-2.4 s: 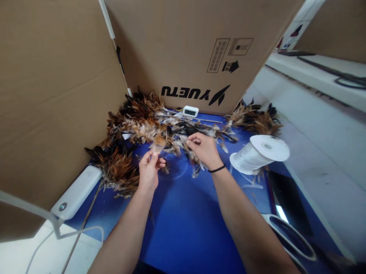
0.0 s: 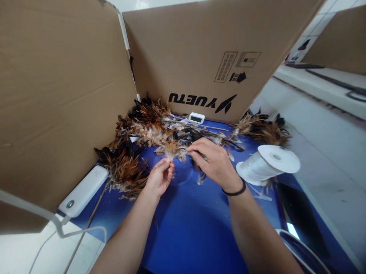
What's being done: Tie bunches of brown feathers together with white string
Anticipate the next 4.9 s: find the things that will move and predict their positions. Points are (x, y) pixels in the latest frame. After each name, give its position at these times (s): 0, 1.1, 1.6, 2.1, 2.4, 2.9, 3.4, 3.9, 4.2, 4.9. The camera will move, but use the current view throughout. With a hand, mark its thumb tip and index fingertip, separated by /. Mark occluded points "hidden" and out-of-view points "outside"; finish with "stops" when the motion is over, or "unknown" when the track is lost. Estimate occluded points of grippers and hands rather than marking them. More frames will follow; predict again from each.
small bunch of brown feathers: (171, 149) (174, 151) (175, 151) (150, 147) (134, 145) (127, 144) (141, 142) (174, 152) (170, 151) (149, 142)
left hand: (171, 160)/(169, 162) (175, 161)/(175, 164) (175, 161)/(174, 165) (159, 156)/(156, 159) (148, 152)/(147, 154) (142, 151)/(140, 152) (149, 152)/(148, 153) (175, 161)/(173, 162) (171, 161)/(170, 162) (153, 154)/(152, 156)
right hand: (194, 151)/(186, 152) (181, 161)/(181, 164) (188, 153)/(182, 151) (184, 161)/(180, 162) (171, 168)/(173, 166) (176, 165)/(175, 167) (185, 153)/(186, 149) (180, 158)/(178, 158) (178, 154)/(182, 162) (171, 131)/(172, 128)

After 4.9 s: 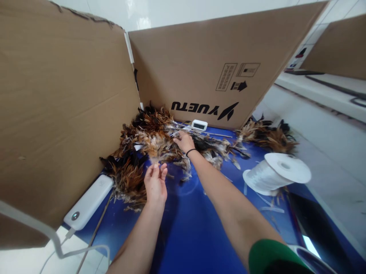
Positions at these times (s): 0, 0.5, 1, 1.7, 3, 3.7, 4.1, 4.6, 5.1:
small bunch of brown feathers: (154, 151) (152, 152) (162, 153) (215, 208) (204, 181) (204, 183) (203, 180) (196, 177) (214, 188)
left hand: (158, 164)/(158, 165) (159, 161)/(158, 165) (168, 163)/(167, 166) (192, 203)/(200, 206) (188, 183)/(193, 186) (188, 183)/(192, 186) (187, 184)/(192, 184) (181, 182)/(185, 184) (199, 188)/(202, 195)
right hand: (175, 139)/(176, 136) (181, 138)/(180, 141) (178, 146)/(178, 149) (130, 149)/(132, 150) (160, 148)/(161, 148) (163, 140)/(163, 140) (158, 150)/(155, 149) (131, 157)/(123, 159) (194, 144)/(190, 143)

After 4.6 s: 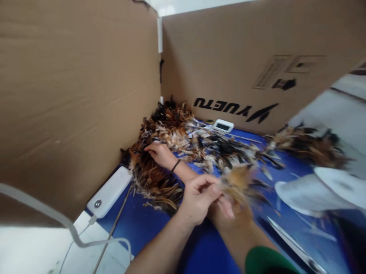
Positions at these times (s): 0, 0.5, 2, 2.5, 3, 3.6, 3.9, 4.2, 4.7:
small bunch of brown feathers: (239, 185) (259, 200) (195, 157) (194, 157) (205, 159) (208, 160) (208, 161) stops
left hand: (220, 188)/(220, 190) (239, 198)/(240, 205) (203, 169)/(197, 171) (202, 168)/(196, 171) (207, 171)/(204, 174) (210, 173)/(204, 174) (212, 174)/(205, 175) (213, 175)/(206, 175) (216, 177)/(208, 178)
right hand: (151, 151)/(144, 152) (222, 145)/(216, 143) (218, 153)/(214, 154) (215, 160)/(214, 159) (207, 174)/(209, 177) (220, 169)/(218, 168) (216, 169)/(213, 168) (214, 170)/(211, 170) (214, 172)/(213, 172)

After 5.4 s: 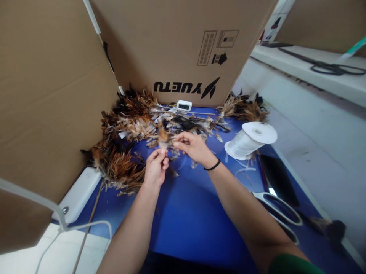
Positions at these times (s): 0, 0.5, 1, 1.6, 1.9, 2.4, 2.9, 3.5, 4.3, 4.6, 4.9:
small bunch of brown feathers: (163, 139) (151, 138) (152, 138) (160, 138) (165, 139) (164, 139) (164, 139) (165, 139) (168, 140) (169, 141) (162, 138)
left hand: (168, 150)/(165, 153) (159, 147)/(155, 152) (161, 148)/(158, 152) (167, 152)/(166, 155) (170, 154)/(168, 156) (168, 153)/(166, 154) (171, 154)/(169, 156) (171, 155)/(170, 156) (172, 156)/(171, 157) (174, 157)/(172, 158) (167, 153)/(164, 155)
right hand: (175, 145)/(174, 143) (176, 153)/(177, 153) (177, 144)/(178, 145) (180, 146)/(182, 146) (176, 145)/(177, 143) (178, 145)/(177, 143) (180, 139)/(182, 139) (177, 145)/(176, 144) (177, 149)/(177, 148) (177, 150)/(176, 149) (179, 148)/(174, 146)

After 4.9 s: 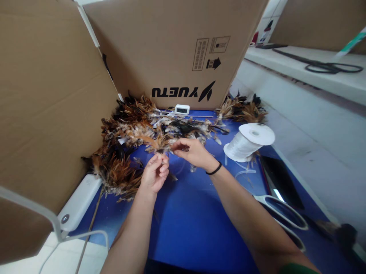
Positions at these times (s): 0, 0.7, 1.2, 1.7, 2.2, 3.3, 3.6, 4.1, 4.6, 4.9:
small bunch of brown feathers: (158, 144) (156, 144) (171, 147) (190, 160) (191, 164) (190, 165) (189, 164) (166, 151) (148, 144) (147, 144)
left hand: (164, 159)/(162, 161) (162, 157)/(160, 159) (171, 159)/(171, 164) (179, 163)/(178, 170) (180, 165)/(179, 171) (179, 163)/(178, 170) (178, 163)/(178, 168) (167, 158)/(164, 162) (158, 154)/(153, 158) (157, 154)/(153, 159)
right hand: (176, 153)/(172, 150) (170, 160)/(170, 159) (191, 140)/(198, 140) (190, 149)/(189, 147) (189, 155)/(184, 155) (187, 156)/(183, 156) (188, 156)/(183, 156) (191, 150)/(189, 150) (175, 180)/(175, 176) (176, 180)/(175, 181)

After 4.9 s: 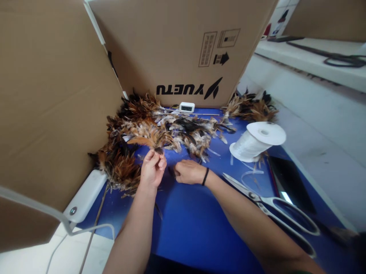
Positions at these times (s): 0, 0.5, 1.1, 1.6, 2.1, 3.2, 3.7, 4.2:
small bunch of brown feathers: (151, 141) (159, 143) (165, 142) (171, 141) (175, 147) (190, 158) (191, 157) (176, 147)
left hand: (161, 151)/(157, 157) (164, 154)/(161, 157) (164, 151)/(165, 155) (165, 152)/(168, 156) (170, 154)/(173, 159) (180, 159)/(180, 166) (180, 159)/(180, 166) (172, 155)/(171, 160)
right hand: (179, 178)/(178, 179) (180, 152)/(179, 147) (177, 152)/(181, 151) (171, 151)/(174, 152) (181, 149)/(180, 147) (186, 153)/(182, 157) (186, 153)/(181, 158) (196, 146)/(192, 142)

